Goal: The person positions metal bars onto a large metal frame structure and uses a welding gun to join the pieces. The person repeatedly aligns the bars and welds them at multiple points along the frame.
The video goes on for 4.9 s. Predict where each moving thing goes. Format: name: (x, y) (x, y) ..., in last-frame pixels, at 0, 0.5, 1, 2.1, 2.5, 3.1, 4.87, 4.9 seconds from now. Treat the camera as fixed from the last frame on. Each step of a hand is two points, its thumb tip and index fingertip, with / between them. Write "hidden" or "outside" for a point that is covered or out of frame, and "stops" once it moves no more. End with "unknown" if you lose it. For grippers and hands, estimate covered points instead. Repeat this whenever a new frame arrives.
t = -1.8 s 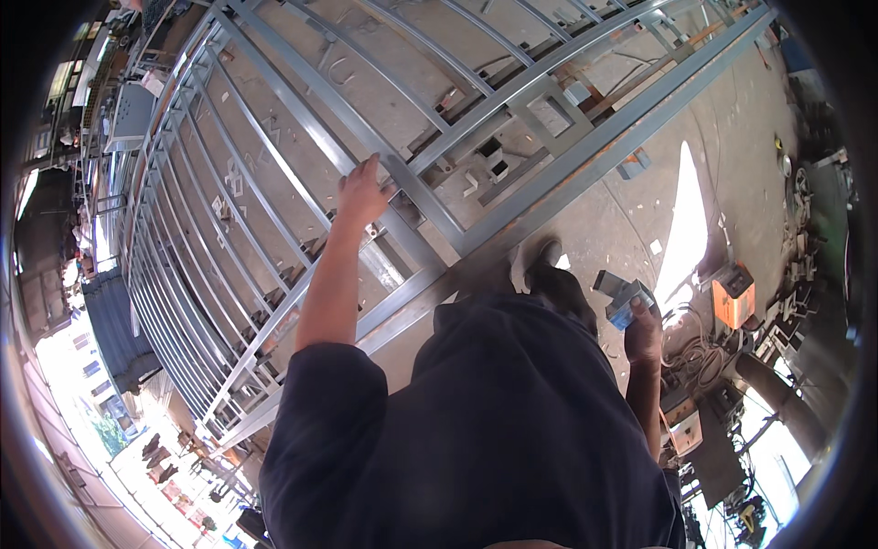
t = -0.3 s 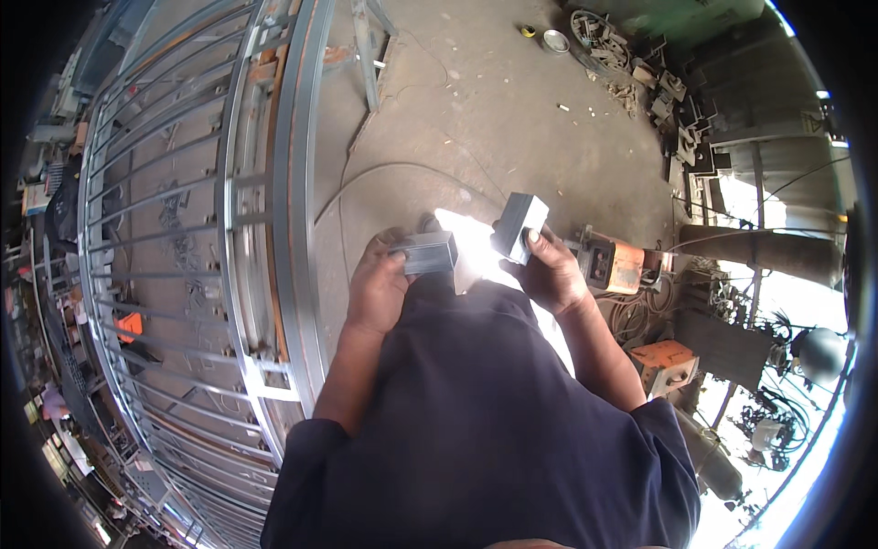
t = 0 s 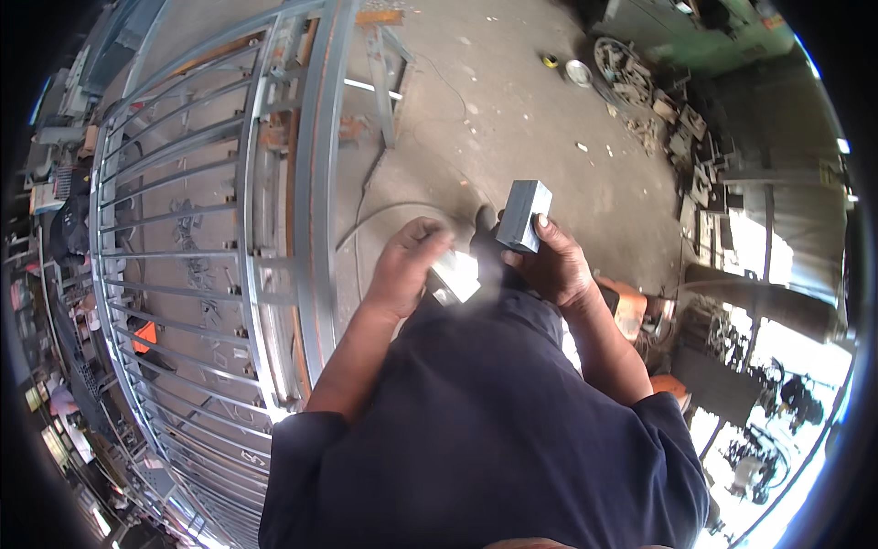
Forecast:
short square metal tube piece: (523, 215) (434, 50) outside (292, 13) (303, 41) (426, 389) outside outside
short square metal tube piece: (454, 274) (416, 81) (359, 18) (398, 32) (424, 103) hidden outside outside
left hand: (444, 234)/(448, 231) (419, 45)/(400, 44) (332, 2)/(333, 17) (363, 41)/(371, 56) (393, 134)/(394, 139) (441, 403)/(430, 417) outside outside
right hand: (543, 217)/(511, 212) (435, 28)/(418, 54) outside (305, 4)/(281, 16) (327, 41)/(312, 45) (428, 360)/(398, 393) outside outside

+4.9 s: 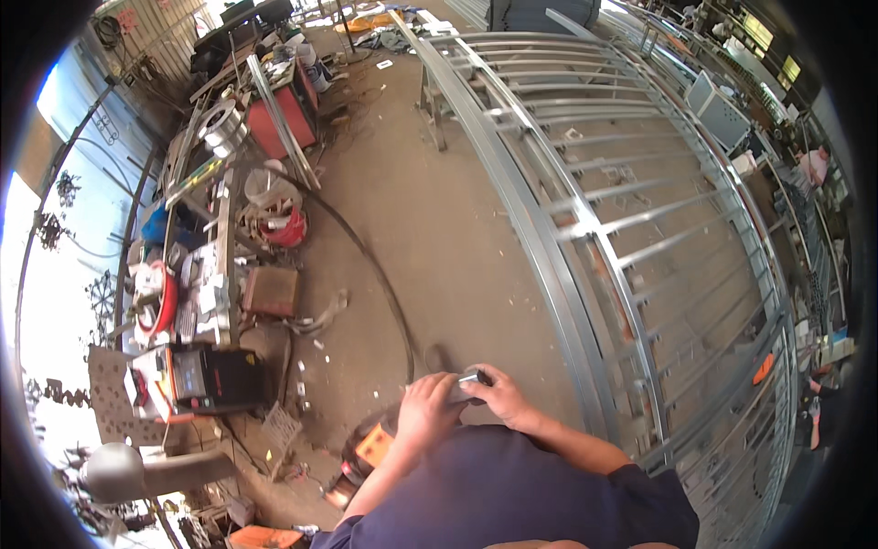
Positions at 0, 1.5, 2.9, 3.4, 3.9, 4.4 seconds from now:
short square metal tube piece: (454, 393) (363, 65) (452, 49) (453, 51) hidden hidden
left hand: (460, 415)/(451, 385) (362, 63)/(361, 67) (446, 48)/(455, 50) (452, 49)/(459, 52) (427, 32)/(432, 34) (392, 86)/(398, 91)
right hand: (463, 393)/(464, 383) (432, 41)/(444, 45) (422, 58)/(433, 57) (423, 56)/(433, 55) (415, 55)/(421, 57) (333, 108)/(335, 115)

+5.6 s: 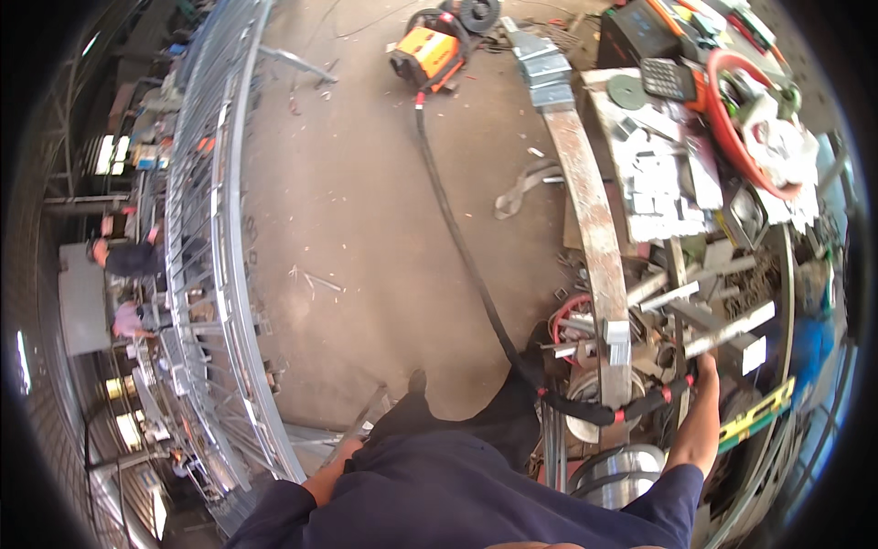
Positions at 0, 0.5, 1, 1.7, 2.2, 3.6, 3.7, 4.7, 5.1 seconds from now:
welding gun with red taped handle: (716, 340) (746, 322) hidden (271, 461) (259, 489) (274, 483) (273, 483) (261, 478) (266, 479)
left hand: (374, 447)/(366, 444) (398, 437)/(393, 435) (399, 410)/(401, 407) (279, 483)/(285, 458) (288, 506)/(290, 482) (310, 478)/(316, 470) (307, 479)/(315, 470) stops
right hand: (696, 339)/(688, 347) (743, 352)/(740, 354) outside/(706, 540) (286, 481)/(277, 463) (265, 499)/(267, 490) (278, 495)/(274, 473) (277, 495)/(274, 472) (265, 490)/(266, 471) (269, 490)/(269, 468)

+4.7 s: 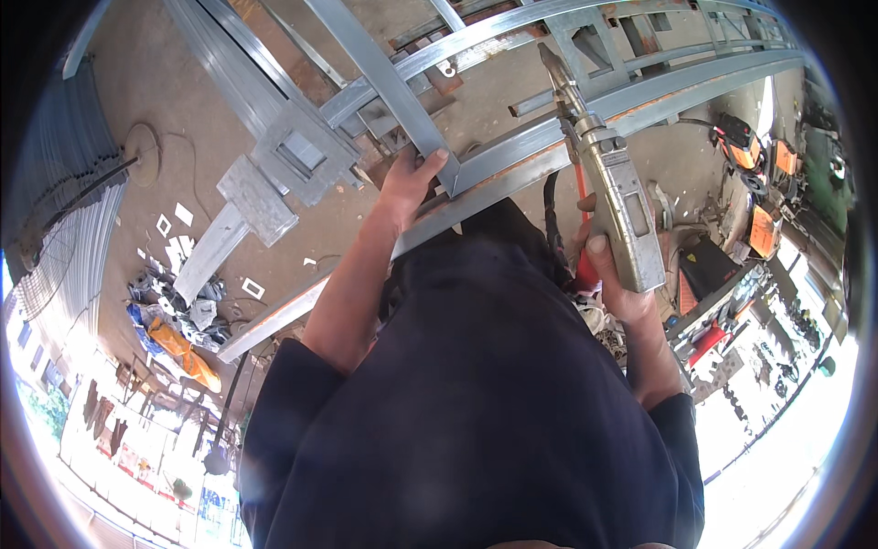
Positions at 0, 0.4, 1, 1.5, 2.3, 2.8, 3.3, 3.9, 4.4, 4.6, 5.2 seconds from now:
welding gun with red taped handle: (620, 213) (612, 218) (653, 193) (580, 227) (552, 240) (550, 241) (550, 245) (551, 246) (642, 242) (636, 244) (595, 253)
left hand: (445, 149)/(435, 144) (459, 169)/(434, 148) (457, 175)/(430, 150) (462, 190)/(426, 150) (460, 192)/(429, 150) (460, 190)/(421, 161) (460, 189)/(433, 164) (460, 189)/(432, 163) (455, 189)/(422, 154) (453, 189)/(424, 156) (444, 196)/(421, 167)
right hand: (587, 239)/(600, 182) (583, 244)/(603, 182) (628, 218)/(614, 178) (566, 256)/(566, 214) (539, 269)/(547, 214) (536, 274)/(545, 217) (535, 276)/(544, 217) (539, 276)/(547, 219) (620, 281)/(607, 229) (613, 278)/(603, 229) (574, 288)/(575, 237)

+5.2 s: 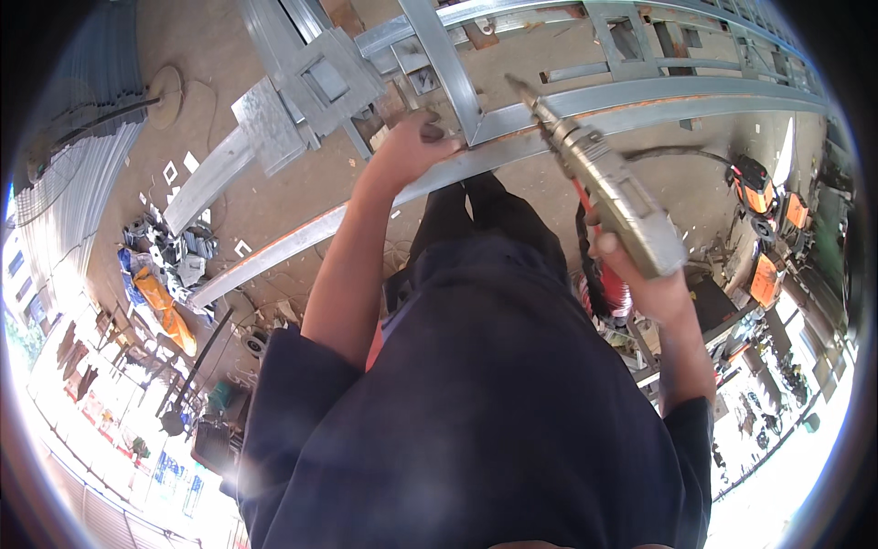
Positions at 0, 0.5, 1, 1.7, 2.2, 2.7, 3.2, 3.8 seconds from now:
welding gun with red taped handle: (624, 206) hidden (569, 2) (544, 15) (539, 13) (535, 11) (532, 5) (528, 2)
left hand: (463, 148)/(444, 122) (672, 306)/(679, 270) (768, 284)/(772, 275) (800, 203)/(797, 193) (799, 203)/(799, 197) (803, 204)/(804, 190) (810, 191)/(808, 178) (817, 181)/(814, 175)
right hand: (601, 237)/(603, 191) (757, 20)/(711, 11) outside/(555, 6) (528, 1)/(527, 25) outside/(521, 22) outside/(518, 23) outside/(514, 19) outside/(516, 18)

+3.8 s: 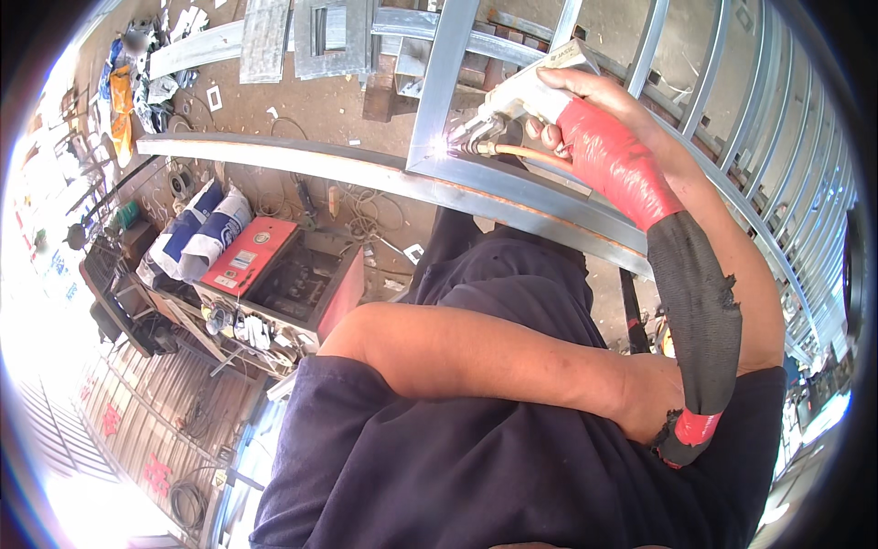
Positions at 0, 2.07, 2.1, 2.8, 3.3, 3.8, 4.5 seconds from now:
welding gun with red taped handle: (551, 93) (666, 122) (664, 130) (568, 244) (582, 283) (730, 307) (555, 93)
left hand: (672, 436)/(677, 428) (621, 414)/(638, 389) (620, 411)/(633, 383) (451, 374)/(479, 356) (419, 373)/(452, 357) (553, 347)/(573, 335) (636, 443)/(636, 433)
right hand: (544, 71)/(526, 98) (679, 110)/(624, 120) (681, 121)/(624, 129) (511, 281)/(560, 202) (544, 324)/(566, 265) (776, 224)/(733, 157) (548, 76)/(534, 106)

